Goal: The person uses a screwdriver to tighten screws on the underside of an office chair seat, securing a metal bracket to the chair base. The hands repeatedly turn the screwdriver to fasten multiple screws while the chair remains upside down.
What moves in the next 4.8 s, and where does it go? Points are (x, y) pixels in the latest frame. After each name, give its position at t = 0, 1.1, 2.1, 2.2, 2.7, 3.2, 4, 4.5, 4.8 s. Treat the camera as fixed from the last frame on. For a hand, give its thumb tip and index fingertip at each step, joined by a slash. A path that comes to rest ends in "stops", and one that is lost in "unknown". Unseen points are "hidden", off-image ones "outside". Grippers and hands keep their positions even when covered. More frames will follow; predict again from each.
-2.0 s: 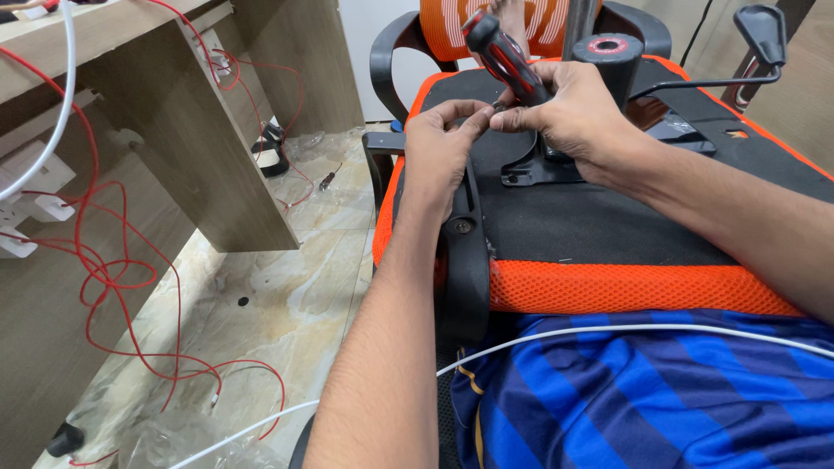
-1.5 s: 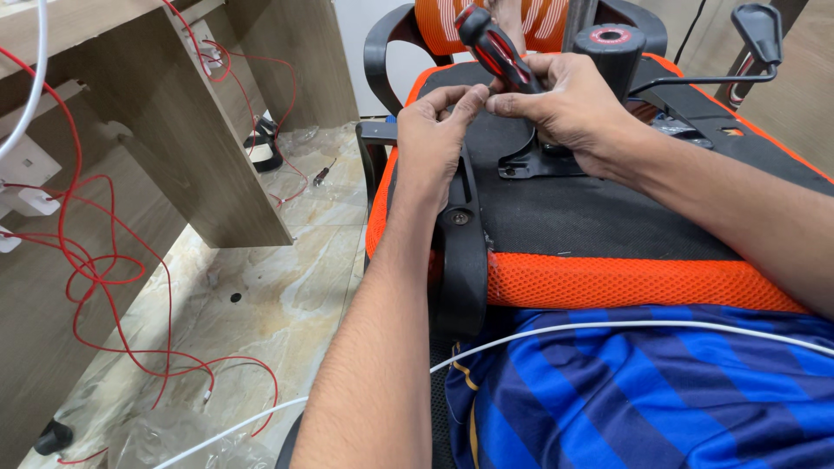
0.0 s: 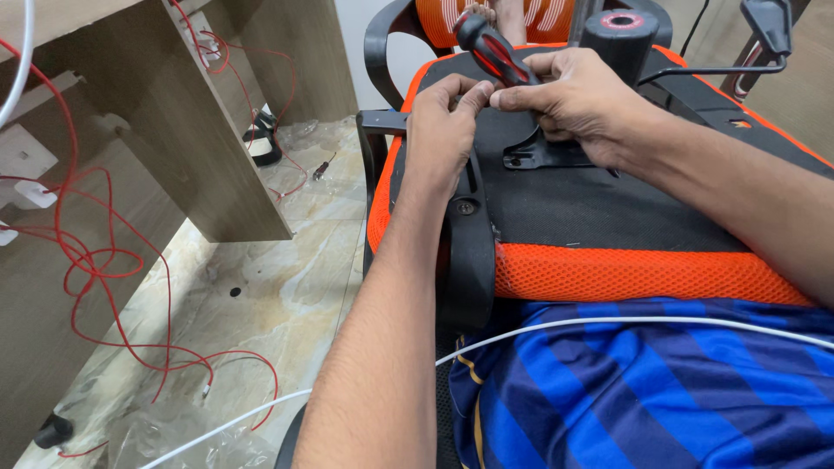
red and black screwdriver: (511, 69) (514, 71) (510, 71) (507, 70) (509, 74) (502, 84) (503, 92) (507, 86) (508, 82)
left hand: (486, 88)/(488, 98) (488, 83)/(491, 103) (487, 86)/(486, 95) (487, 91)/(482, 99) (470, 86)/(478, 94) (478, 83)/(481, 105) (488, 93)/(486, 112) (472, 83)/(485, 99) (473, 73)/(487, 104)
right hand: (498, 104)/(503, 98) (500, 104)/(498, 95) (497, 105)/(497, 95) (499, 105)/(497, 94) (497, 107)/(495, 98) (489, 116)/(492, 97) (497, 125)/(491, 106) (494, 114)/(489, 91) (492, 115)/(488, 89)

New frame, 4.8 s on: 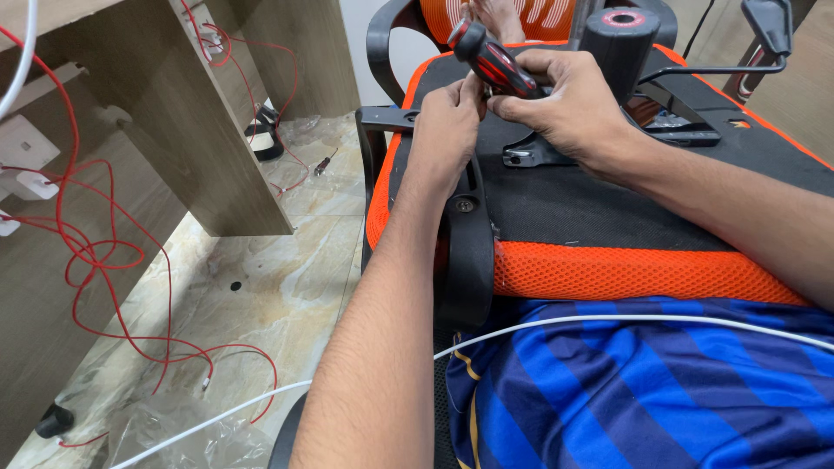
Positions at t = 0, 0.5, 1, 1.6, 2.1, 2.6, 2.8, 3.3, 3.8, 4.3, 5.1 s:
red and black screwdriver: (512, 77) (510, 89) (516, 96) (513, 98) (524, 108) (532, 132) (527, 123) (520, 118) stops
left hand: (477, 67)/(489, 100) (479, 84)/(490, 106) (487, 90)/(488, 128) (489, 95)/(493, 126) (472, 118)/(484, 109) (463, 142)/(490, 93) (477, 141)/(484, 88) (505, 160)/(448, 60) (490, 149)/(472, 124) (491, 142)/(477, 134) (489, 154)/(485, 150)
right hand: (495, 110)/(492, 84) (498, 114)/(500, 96) (501, 117)/(499, 75) (503, 122)/(511, 99) (515, 162)/(529, 149) (523, 173)/(548, 180) (513, 158)/(534, 158) (504, 152)/(514, 148) (516, 157)/(519, 159) (517, 151)/(517, 159) (520, 158)/(522, 135)

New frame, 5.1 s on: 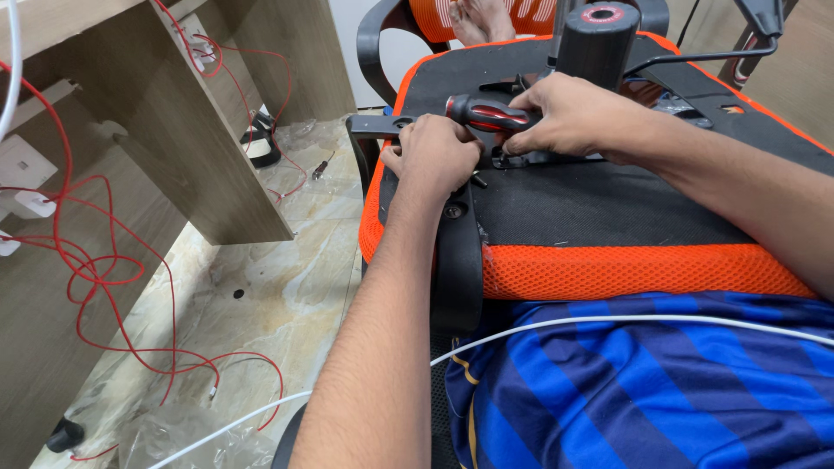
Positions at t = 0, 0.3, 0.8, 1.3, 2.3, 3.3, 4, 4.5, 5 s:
left hand: (479, 153)/(475, 149) (491, 155)/(478, 142) (487, 151)/(481, 137) (474, 164)/(483, 143) (501, 174)/(490, 139) (501, 170)/(486, 144) (499, 175)/(484, 142) (501, 178)/(485, 147) (492, 181)/(483, 154)
right hand: (510, 155)/(512, 131) (513, 152)/(516, 121) (500, 158)/(509, 119) (498, 160)/(499, 130) (495, 152)/(501, 138) (485, 145)/(516, 134) (484, 158)/(519, 135) (494, 150)/(512, 139) (494, 163)/(499, 148)

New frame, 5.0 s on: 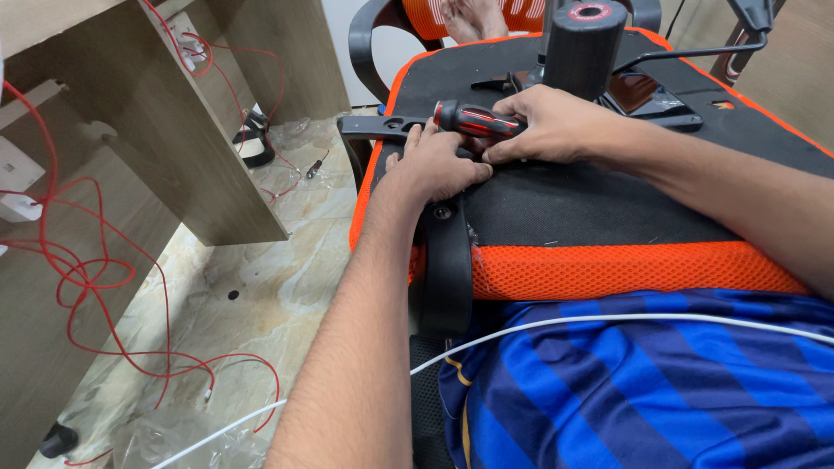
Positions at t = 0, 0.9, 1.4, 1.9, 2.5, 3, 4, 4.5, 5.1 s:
red and black screwdriver: (495, 125) (498, 123) (520, 63) (529, 34) (523, 47) (523, 48) (506, 76) (503, 100) (498, 119)
small dark bolt: hidden hidden (496, 157) (494, 155) (528, 173) (514, 151) (484, 106) hidden hidden
left hand: (488, 180)/(479, 153) (496, 178)/(482, 144) (486, 162)/(482, 147) (486, 163)/(486, 142) (491, 164)/(492, 159) (538, 172)/(519, 163) (486, 120)/(485, 115) (458, 138)/(459, 123) (483, 171)/(468, 149)
right hand: (489, 162)/(494, 147) (481, 157)/(510, 141) (527, 14)/(512, 35) (539, 9)/outside (536, 10)/(521, 23) (531, 20)/(517, 47) (494, 112)/(505, 109) (509, 130)/(509, 107) (504, 148)/(501, 114)

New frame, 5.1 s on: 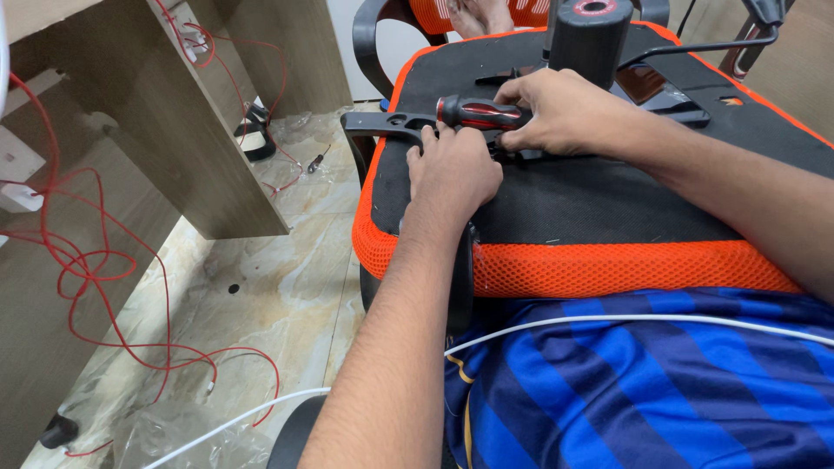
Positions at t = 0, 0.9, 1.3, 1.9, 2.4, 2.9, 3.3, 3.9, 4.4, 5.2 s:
red and black screwdriver: (499, 116) (496, 123) (495, 123) (498, 117) (501, 123) (497, 121) (502, 117) (511, 56) (516, 15) (513, 15)
left hand: (484, 169)/(469, 147) (482, 171)/(475, 156) (483, 170)/(475, 152) (483, 170)/(476, 146) (484, 172)/(473, 148) (485, 175)/(476, 160) (487, 171)/(477, 155) (473, 139)/(474, 115) (476, 151)/(495, 129) (475, 156)/(490, 126)
right hand: (506, 145)/(502, 110) (494, 152)/(505, 133) (491, 155)/(493, 136) (493, 153)/(492, 134) (498, 158)/(498, 136) (495, 152)/(503, 136) (499, 156)/(497, 129) (497, 70)/(485, 67) (513, 14)/outside (507, 23)/(492, 4)

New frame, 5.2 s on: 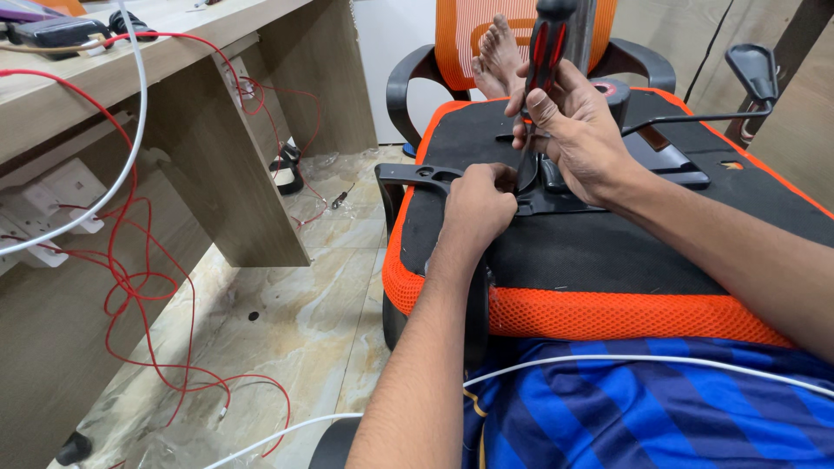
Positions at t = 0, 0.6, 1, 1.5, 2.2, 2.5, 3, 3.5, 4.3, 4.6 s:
red and black screwdriver: (538, 86) (515, 91) (512, 88) (520, 88) (517, 92) (512, 94) (507, 95) (510, 96) (513, 95) (521, 94)
left hand: (498, 201)/(512, 175) (523, 181)/(517, 180) (515, 185)/(518, 176) (516, 190)/(514, 179) (528, 189)/(514, 187) (519, 194)/(515, 185) stops
right hand: (533, 93)/(520, 75) (513, 122)/(511, 83) (524, 108)/(503, 99) (526, 103)/(507, 98) (512, 117)/(514, 101) (516, 111)/(502, 97) (511, 118)/(505, 99) (509, 117)/(503, 102) (514, 109)/(501, 105) (510, 116)/(510, 100)

